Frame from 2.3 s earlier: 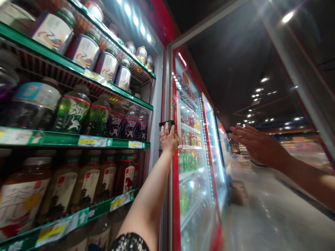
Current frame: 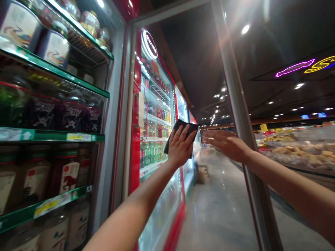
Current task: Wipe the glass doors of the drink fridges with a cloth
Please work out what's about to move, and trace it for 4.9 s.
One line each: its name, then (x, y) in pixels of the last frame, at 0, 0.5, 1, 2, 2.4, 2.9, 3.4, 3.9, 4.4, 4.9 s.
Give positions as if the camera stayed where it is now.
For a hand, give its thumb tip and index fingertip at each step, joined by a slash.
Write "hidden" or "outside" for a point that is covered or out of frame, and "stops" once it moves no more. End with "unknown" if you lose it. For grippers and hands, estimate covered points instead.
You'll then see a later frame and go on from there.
dark cleaning cloth: (182, 136) (197, 131) (208, 132) (229, 153) (206, 140) (181, 154) (175, 162) (159, 167) (149, 169) (134, 168)
glass fridge door: (186, 139) (187, 138) (186, 138) (190, 139) (190, 141) (187, 147) stops
left hand: (192, 142)/(195, 130) (207, 136)/(210, 125) (221, 140)/(226, 128) (244, 158)/(244, 140) (223, 145)/(219, 129) (195, 154)/(191, 139) (185, 163)/(184, 148) (169, 166)/(167, 152) (158, 170)/(155, 155) (134, 170)/(141, 157)
right hand: (215, 142)/(203, 140) (233, 143)/(219, 141) (239, 144)/(230, 144) (249, 140)/(253, 117) (250, 142)/(243, 127) (244, 147)/(230, 137) (215, 156)/(200, 148) (196, 164)/(185, 156) (196, 165)/(186, 157) (194, 167)/(186, 159)

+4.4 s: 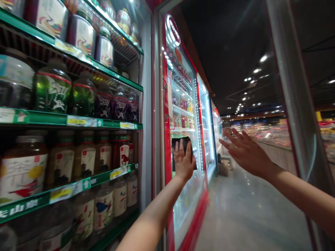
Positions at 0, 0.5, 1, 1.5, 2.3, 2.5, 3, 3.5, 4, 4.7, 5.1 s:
dark cleaning cloth: (183, 151) (169, 150) (158, 134) (161, 172) (170, 143) (172, 145) (181, 144) (199, 145) (201, 145) (231, 171) (240, 147)
glass fridge door: (225, 132) (224, 133) (227, 132) (223, 138) (228, 138) (227, 140) (230, 138) (220, 133) (219, 135) (222, 135) (222, 135)
left hand: (190, 152)/(187, 140) (169, 151)/(174, 140) (165, 138)/(165, 128) (165, 174)/(166, 162) (176, 148)/(176, 138) (179, 150)/(178, 139) (189, 146)/(186, 135) (208, 152)/(208, 139) (211, 151)/(211, 138) (241, 184)/(257, 176) (255, 162)/(262, 146)
right hand: (232, 150)/(220, 141) (230, 151)/(221, 143) (228, 154)/(220, 143) (228, 156)/(220, 143) (228, 154)/(220, 141) (228, 153)/(220, 141) (228, 151)/(220, 140) (228, 149)/(219, 137) (228, 149)/(220, 137) (292, 141)/(259, 139) (303, 140)/(276, 136)

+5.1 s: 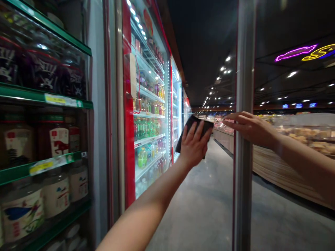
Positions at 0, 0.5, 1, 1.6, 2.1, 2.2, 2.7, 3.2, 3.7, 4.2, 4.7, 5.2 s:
dark cleaning cloth: (195, 133) (199, 125) (214, 118) (220, 149) (198, 142) (206, 165) (178, 165) (174, 162) (162, 169) (159, 174) (147, 172) (126, 180)
glass fridge door: (182, 122) (184, 123) (184, 123) (183, 125) (181, 126) (181, 125) (181, 125) (181, 127) (184, 130) (185, 135) (183, 138) (180, 142)
left hand: (204, 145)/(210, 131) (211, 135)/(214, 120) (227, 130)/(235, 116) (227, 165)/(239, 152) (211, 154)/(216, 139) (212, 173)/(223, 163) (186, 169)/(192, 158) (183, 166)/(186, 154) (171, 170)/(172, 157) (168, 174)/(168, 161) (155, 175)/(152, 160) (127, 181)/(130, 167)
right hand: (236, 126)/(221, 124) (243, 126)/(228, 124) (248, 121)/(233, 114) (245, 128)/(228, 123) (242, 131)/(226, 122) (241, 131)/(226, 122) (239, 128)/(224, 117) (217, 151)/(201, 144) (198, 165)/(183, 159) (196, 169)/(183, 165) (179, 178)/(168, 173) (177, 180)/(168, 175)

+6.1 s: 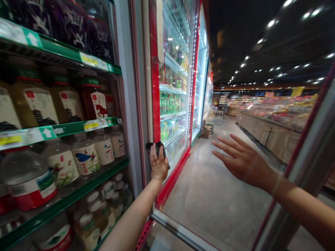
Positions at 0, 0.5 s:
right hand: (224, 157)/(213, 153) (234, 159)/(223, 156)

